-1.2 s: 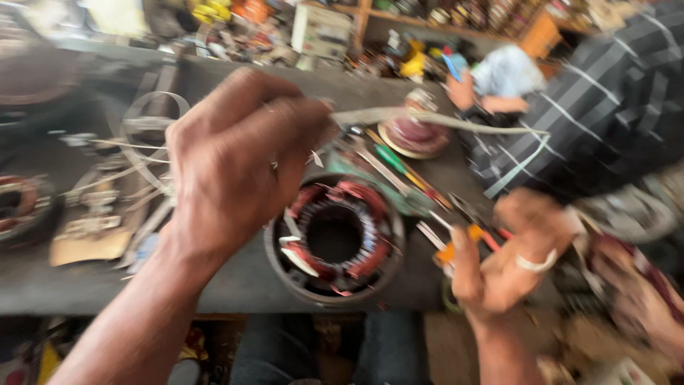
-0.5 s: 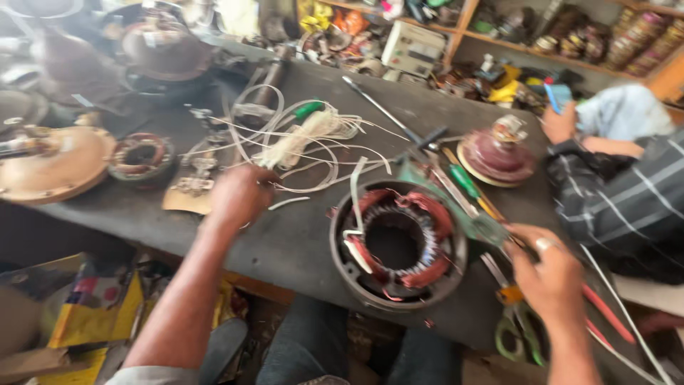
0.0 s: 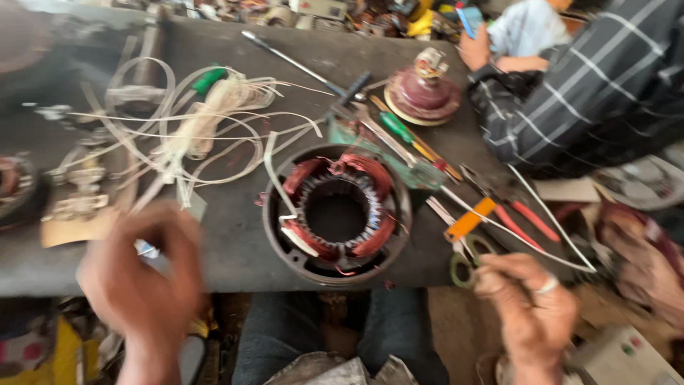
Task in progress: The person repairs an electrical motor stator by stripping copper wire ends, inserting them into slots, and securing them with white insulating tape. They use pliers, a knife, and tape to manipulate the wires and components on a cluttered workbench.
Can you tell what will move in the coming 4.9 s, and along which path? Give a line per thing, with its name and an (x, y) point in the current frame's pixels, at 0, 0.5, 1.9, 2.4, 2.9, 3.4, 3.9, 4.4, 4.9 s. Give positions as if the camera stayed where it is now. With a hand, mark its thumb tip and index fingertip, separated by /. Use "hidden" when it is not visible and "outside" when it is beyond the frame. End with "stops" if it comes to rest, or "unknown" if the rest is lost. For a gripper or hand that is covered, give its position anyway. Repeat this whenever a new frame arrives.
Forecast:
short white insulating sleeve piece: (329, 208) (449, 225) (466, 171) (441, 156) (427, 164) (410, 176) (414, 178) (425, 172) (434, 168)
left hand: (194, 219)/(190, 219) (413, 233)/(418, 212) (409, 188)/(412, 177) (408, 189)/(413, 178) (405, 189)/(407, 174) (365, 174)/(379, 156) (372, 174)/(383, 156) (397, 182)/(394, 170) (383, 172)/(389, 160)
right hand: (484, 275)/(483, 262) (450, 229)/(453, 220) (473, 170)/(474, 162) (454, 156)/(453, 148) (435, 167)/(437, 159) (394, 193)/(400, 193) (388, 195)/(395, 198) (401, 195)/(406, 189) (406, 182)/(409, 173)

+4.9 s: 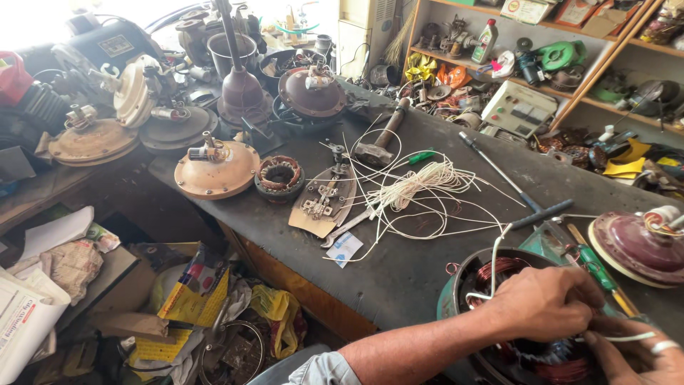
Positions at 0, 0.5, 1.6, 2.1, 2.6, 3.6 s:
short white insulating sleeve piece: (628, 338) (609, 340) (621, 344) (618, 358) (608, 372) outside
left hand: (583, 312)/(591, 302) (578, 325)/(586, 314) (594, 338)/(604, 328) (596, 346)/(612, 345) (589, 346)/(606, 353) (602, 361)/(599, 359)
right hand: (589, 336)/(596, 327) (585, 343)/(595, 343) (658, 365)/(653, 337) (640, 357)/(640, 357) outside/(624, 384) outside

